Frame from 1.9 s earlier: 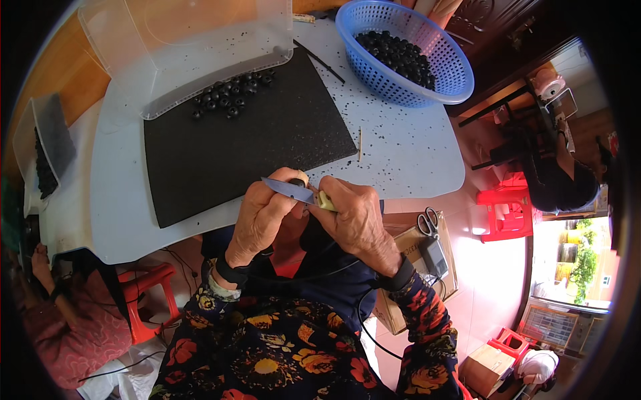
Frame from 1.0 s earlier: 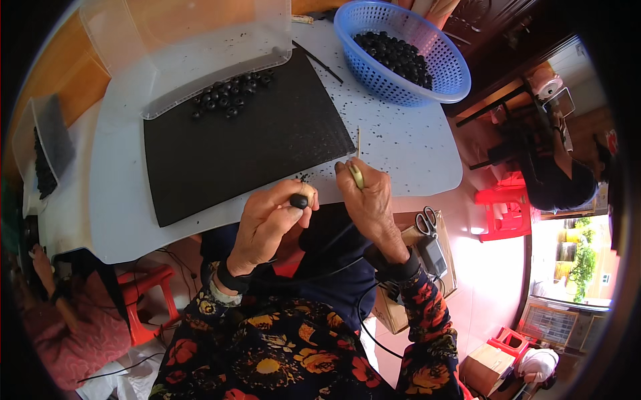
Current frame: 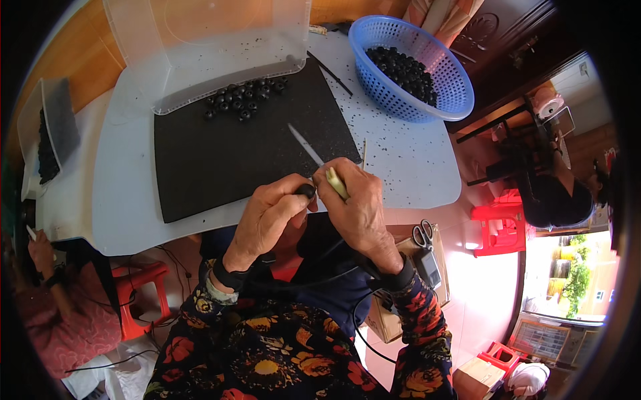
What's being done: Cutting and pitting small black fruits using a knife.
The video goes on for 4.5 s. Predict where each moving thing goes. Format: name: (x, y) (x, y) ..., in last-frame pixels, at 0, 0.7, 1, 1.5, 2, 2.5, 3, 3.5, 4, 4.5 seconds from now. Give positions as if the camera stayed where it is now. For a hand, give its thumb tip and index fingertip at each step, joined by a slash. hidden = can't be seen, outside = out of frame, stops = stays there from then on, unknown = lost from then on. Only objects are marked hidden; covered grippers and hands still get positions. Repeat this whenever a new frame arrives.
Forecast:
small knife with pale yellow-green handle: (320, 164) (322, 173) (343, 177) (327, 195) (318, 211) (356, 183) (320, 212) (331, 183) (333, 166) (333, 166)
small black fruit: (306, 191) (307, 192) (306, 194) (310, 196) (316, 203) (312, 201) (315, 204) (319, 208) (334, 201) (316, 188)
left hand: (300, 196)/(313, 202) (302, 197)/(314, 204) (303, 197)/(315, 194) (305, 203)/(314, 199) (312, 212)/(314, 212) (308, 208)/(316, 202) (302, 213)/(314, 208) (316, 217)/(323, 207) (336, 207)/(343, 201) (319, 198)/(322, 185)
right hand: (317, 176)/(322, 179) (321, 193)/(326, 182) (329, 193)/(333, 197) (327, 208)/(327, 191) (331, 218)/(335, 203) (334, 201)/(332, 205) (327, 218)/(330, 204) (328, 204)/(334, 197) (331, 182)/(336, 173) (333, 179)/(331, 174)

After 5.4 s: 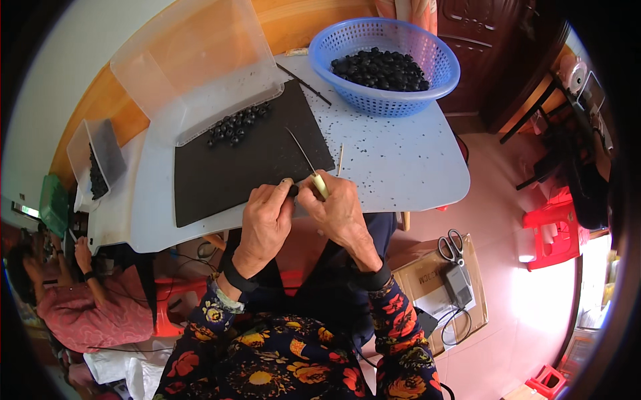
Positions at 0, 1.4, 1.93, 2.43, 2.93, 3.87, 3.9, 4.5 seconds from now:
small knife with pale yellow-green handle: (312, 170) (322, 169) (370, 33) (240, 136) (244, 154) (275, 188) stops
small black fruit: hidden hidden hidden hidden (248, 164) (254, 177) stops
left hand: (287, 199)/(290, 180) (296, 197)/(305, 206) (220, 172)/(246, 181) (234, 181)/(249, 186) (236, 178)/(249, 178) (250, 187)/(261, 177) stops
right hand: (305, 189)/(311, 191) (305, 194)/(305, 188) (338, 58)/(350, 51) (251, 146)/(248, 136) (254, 169)/(250, 152) (279, 198)/(293, 194) stops

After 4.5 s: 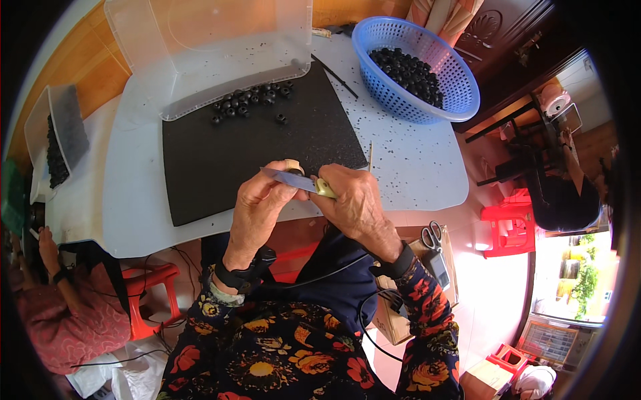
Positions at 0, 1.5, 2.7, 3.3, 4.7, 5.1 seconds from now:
small knife with pale yellow-green handle: (304, 184) (304, 177) (306, 193) (306, 199) (312, 173) (337, 160)
small black fruit: (294, 173) hidden (298, 184) (299, 191) (301, 193) (307, 182)
left hand: (290, 184)/(299, 168) (300, 189)/(312, 195) (296, 192)/(309, 198) (296, 194)/(306, 208) (306, 197)/(307, 189) (306, 188)/(307, 183)
right hand: (311, 194)/(323, 186) (304, 188)/(310, 176) (308, 205)/(320, 198) (310, 204)/(324, 196) (316, 187)/(326, 185) (325, 176)/(319, 170)

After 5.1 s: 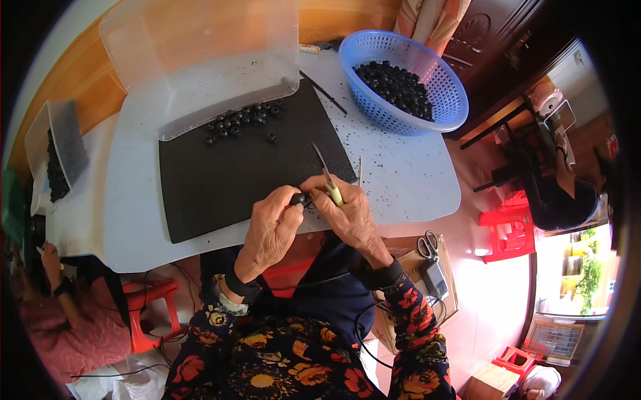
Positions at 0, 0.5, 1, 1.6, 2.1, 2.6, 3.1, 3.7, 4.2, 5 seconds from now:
small knife with pale yellow-green handle: (327, 177) (346, 181) (340, 176) (320, 180) (304, 114) (292, 128) (303, 149) (303, 159) (306, 193) (297, 198)
small black fruit: (271, 138) (271, 138) (271, 138) (271, 138) (271, 138) (280, 157) (290, 180) (286, 183) (282, 189) (287, 189)
left hand: (298, 206)/(299, 200) (299, 208)/(291, 210) (305, 204)/(308, 196) (306, 205)/(309, 187) (281, 192)/(283, 180) (285, 190)/(287, 181) (294, 185)/(300, 189) (288, 189)/(295, 187) (282, 194)/(292, 187) (286, 196)/(293, 185)
right hand: (316, 194)/(310, 188) (317, 203)/(313, 198) (321, 201)/(320, 205) (306, 199)/(316, 186) (291, 127)/(296, 118) (288, 161)/(291, 153) (294, 169)/(298, 172) (293, 185)/(291, 179) (313, 202)/(329, 202) (303, 209)/(316, 203)

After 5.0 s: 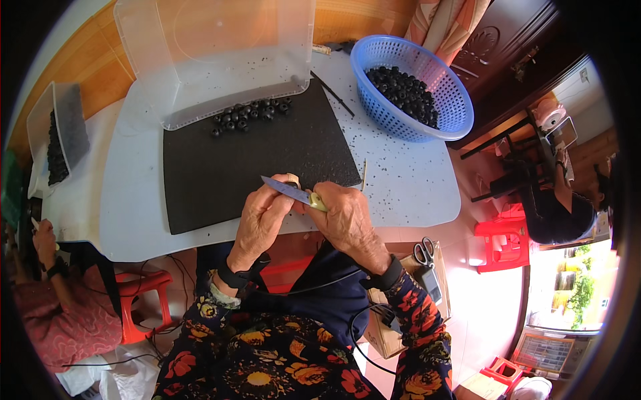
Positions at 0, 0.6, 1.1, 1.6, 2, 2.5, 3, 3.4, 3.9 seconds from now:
small knife with pale yellow-green handle: (299, 195) (300, 196) (332, 168) (332, 174) (301, 195) (300, 195) (312, 178) (301, 176) (414, 82)
small black fruit: (290, 185) (292, 186) (299, 223) (292, 196) (291, 187) (292, 187) (284, 194) (298, 189) hidden
left hand: (290, 192)/(297, 182) (290, 193)/(299, 182) (294, 230)/(310, 227) (294, 204)/(302, 193) (290, 195)/(295, 184) (289, 194)/(294, 182) (285, 197)/(296, 186) (294, 199)/(297, 184) (285, 195)/(289, 182)
right hand: (305, 207)/(318, 201) (305, 209)/(317, 203) (332, 178)/(339, 185) (329, 186)/(339, 194) (305, 204)/(315, 209) (302, 203)/(315, 208) (309, 191)/(319, 200) (292, 193)/(306, 185) (395, 87)/(406, 83)

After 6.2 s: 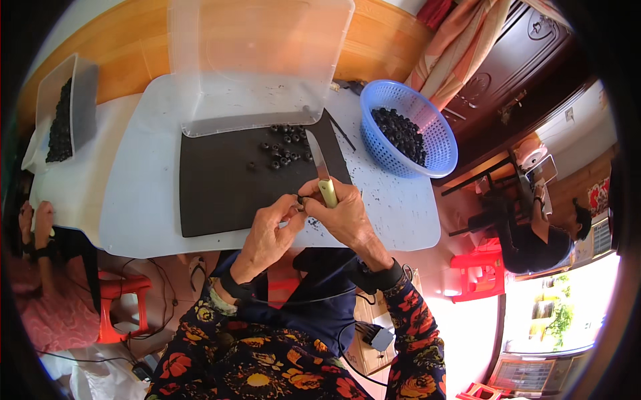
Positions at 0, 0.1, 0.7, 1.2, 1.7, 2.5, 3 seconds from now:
small knife with pale yellow-green handle: (322, 173) (326, 177) (323, 193) (331, 195) (335, 204) (306, 231) (308, 233)
small black fruit: (301, 201) (304, 204) (301, 211) (296, 211) (295, 215) (300, 221) (303, 224)
left hand: (302, 214)/(298, 209) (301, 217)/(299, 211) (302, 217)/(304, 210) (301, 215)/(308, 207) (295, 220)/(305, 217) (298, 229)/(304, 226) (300, 230)/(311, 235)
right hand: (307, 203)/(305, 194) (310, 208)/(306, 198) (305, 216)/(307, 207) (303, 212)/(298, 208) (316, 212)/(309, 214) (305, 242)/(319, 234) (308, 242)/(319, 233)

